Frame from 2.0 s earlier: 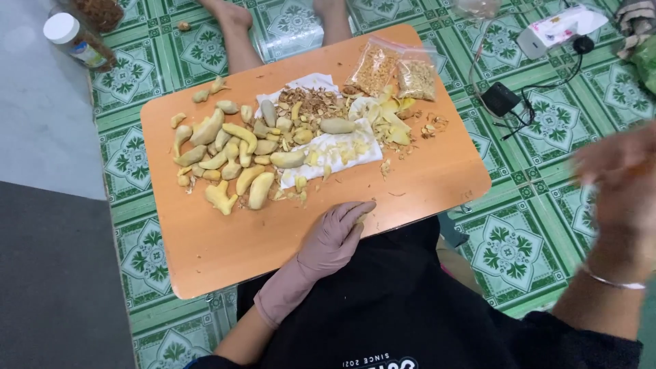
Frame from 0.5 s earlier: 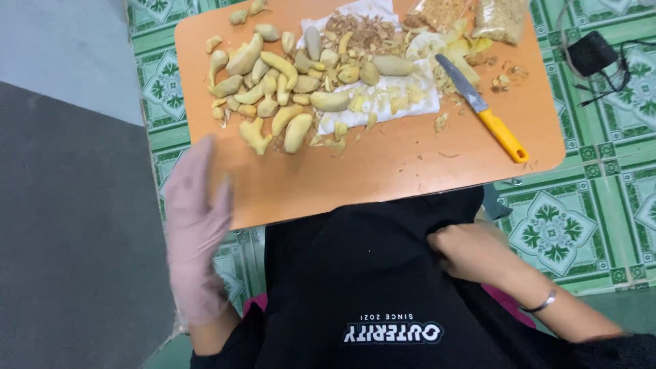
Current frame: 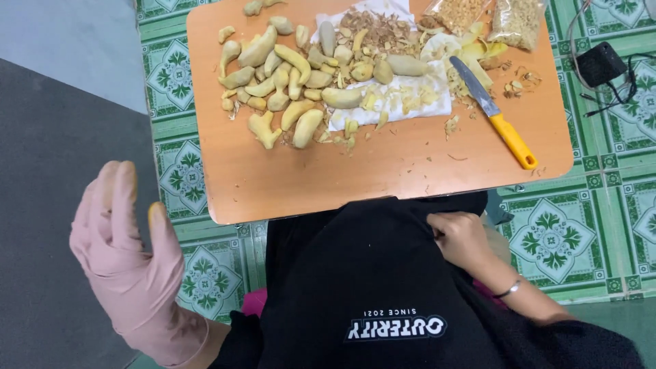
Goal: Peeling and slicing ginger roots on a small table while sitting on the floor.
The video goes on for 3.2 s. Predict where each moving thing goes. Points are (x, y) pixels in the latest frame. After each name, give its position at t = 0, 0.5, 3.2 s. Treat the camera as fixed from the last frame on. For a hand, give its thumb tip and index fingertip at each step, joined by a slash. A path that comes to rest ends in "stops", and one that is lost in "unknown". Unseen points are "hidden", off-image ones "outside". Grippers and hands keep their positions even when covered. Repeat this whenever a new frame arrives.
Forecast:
left hand: (155, 202)/(128, 162) (160, 219)/(137, 181) (351, 152)/(340, 120)
right hand: (439, 235)/(441, 236) (444, 240)/(440, 229) (514, 234)/(515, 210)

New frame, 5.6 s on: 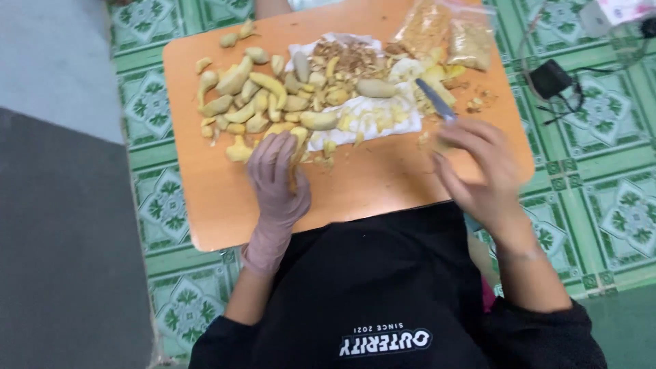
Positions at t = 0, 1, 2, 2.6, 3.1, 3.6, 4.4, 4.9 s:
small flat yellow ginger piece: (332, 68) (326, 64) (335, 133) (349, 126) (349, 140) (344, 151) (354, 166) (483, 123)
left hand: (297, 169)/(292, 137) (295, 167)/(292, 137) (322, 135)/(321, 122) (320, 140)/(316, 115) (326, 142)/(323, 129) (346, 161)/(342, 146) (345, 165)/(348, 154) (344, 166)/(344, 150)
right hand: (457, 183)/(462, 161) (337, 58)/(332, 54) (349, 141)/(347, 114) (359, 139)/(349, 121) (357, 146)/(349, 132) (356, 158)/(350, 147) (361, 179)/(352, 156) unknown

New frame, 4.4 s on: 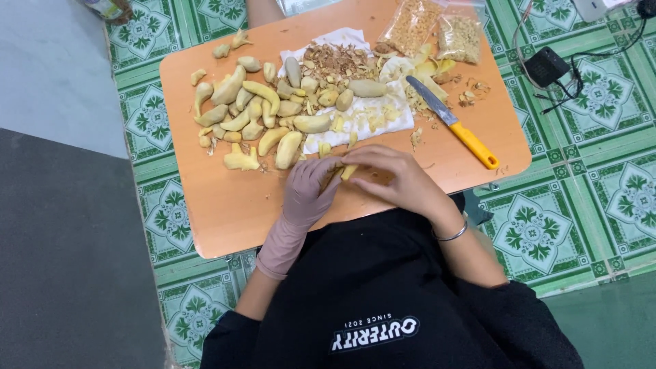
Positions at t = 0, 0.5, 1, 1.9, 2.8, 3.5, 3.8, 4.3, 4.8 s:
small flat yellow ginger piece: (350, 170) (472, 122) (649, 54) (372, 99) stops
large tapered peeled ginger root: (229, 86) (229, 86) (229, 86) (229, 86) (229, 86) (261, 74) (278, 38) (530, 35) (287, 80)
left hand: (341, 169)/(344, 158) (340, 170)/(338, 154) (338, 171)/(338, 156) (328, 175)/(327, 156) (229, 83)/(226, 65) (259, 92)/(248, 69) (280, 65)/(278, 48) (462, 99)/(500, 25) (287, 116)/(290, 71)

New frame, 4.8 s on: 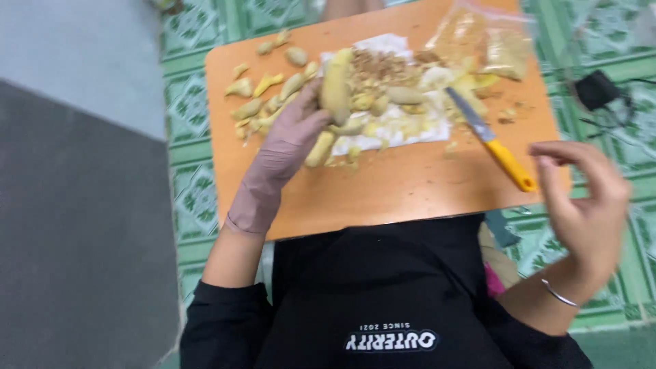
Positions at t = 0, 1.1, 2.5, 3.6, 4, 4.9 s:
large tapered peeled ginger root: (336, 86) (269, 100) stops
left hand: (331, 120)/(338, 77) (170, 245)/(148, 229) (199, 252)/(185, 223) (213, 256)/(198, 223) (209, 257)/(192, 224) (258, 180)/(250, 147)
right hand: (538, 163)/(537, 150) (471, 284)/(474, 289) (502, 240)/(503, 247) (479, 227)/(477, 224) (500, 221)/(507, 227) (442, 355)/(445, 345)

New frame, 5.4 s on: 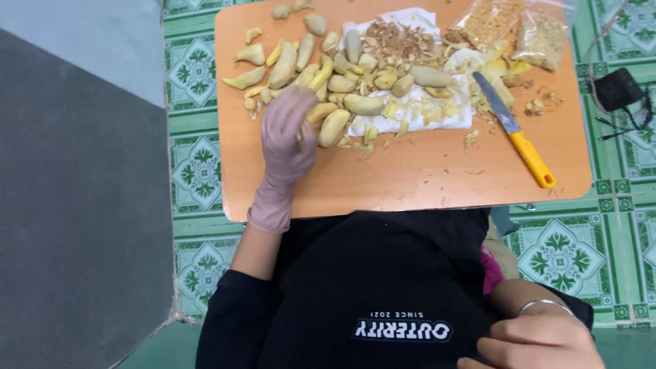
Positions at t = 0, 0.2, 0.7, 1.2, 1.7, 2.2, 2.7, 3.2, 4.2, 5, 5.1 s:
knife with yellow handle: (515, 131) (515, 131) (515, 131) (515, 131) (515, 131) (515, 131) (515, 131) (515, 131) (515, 131) (536, 126) (542, 120)
slender grayish peeled ginger piece: (304, 52) (304, 52) (304, 52) (304, 52) (304, 52) (304, 52) (304, 52) (304, 52) (296, 13) (364, 77) (381, 91)
left hand: (310, 126)/(316, 98) (298, 116)/(310, 96) (379, 93)/(384, 57) (358, 65)/(357, 29) (361, 67)/(359, 32) (332, 45)/(331, 8) (311, 61)/(324, 42) (280, 66)/(285, 40) (307, 19)/(299, 19) (374, 108)/(362, 42) (389, 123)/(383, 54)
right hand: (461, 356)/(474, 360) (461, 353)/(469, 359) (479, 343)/(471, 350) (464, 355)/(471, 362) (488, 351)/(481, 347) (612, 219)/(593, 237) (513, 217)/(516, 225) (505, 208)/(499, 194) (483, 237)/(485, 233) (539, 153)/(549, 143) (538, 146)/(539, 135)

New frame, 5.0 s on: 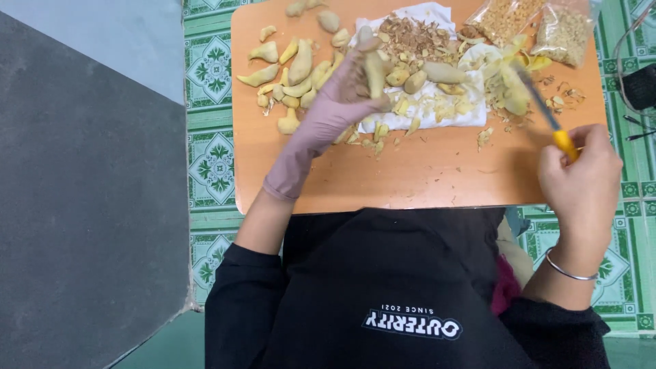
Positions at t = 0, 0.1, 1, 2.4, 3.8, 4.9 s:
knife with yellow handle: (555, 126) (560, 119) (452, 145) (462, 145) stops
slender grayish peeled ginger piece: (375, 75) (393, 89) (413, 113) (411, 110) (411, 114) (407, 117)
left hand: (385, 106)/(374, 39) (400, 121)/(395, 51) (411, 147)/(416, 91) (409, 146)/(421, 91) (411, 145)/(424, 98) (412, 145)/(421, 104)
right hand: (557, 154)/(568, 143) (556, 146)/(558, 135) (448, 152)/(462, 148) (455, 148)/(471, 147) (457, 149)/(471, 147) (450, 151)/(470, 149)

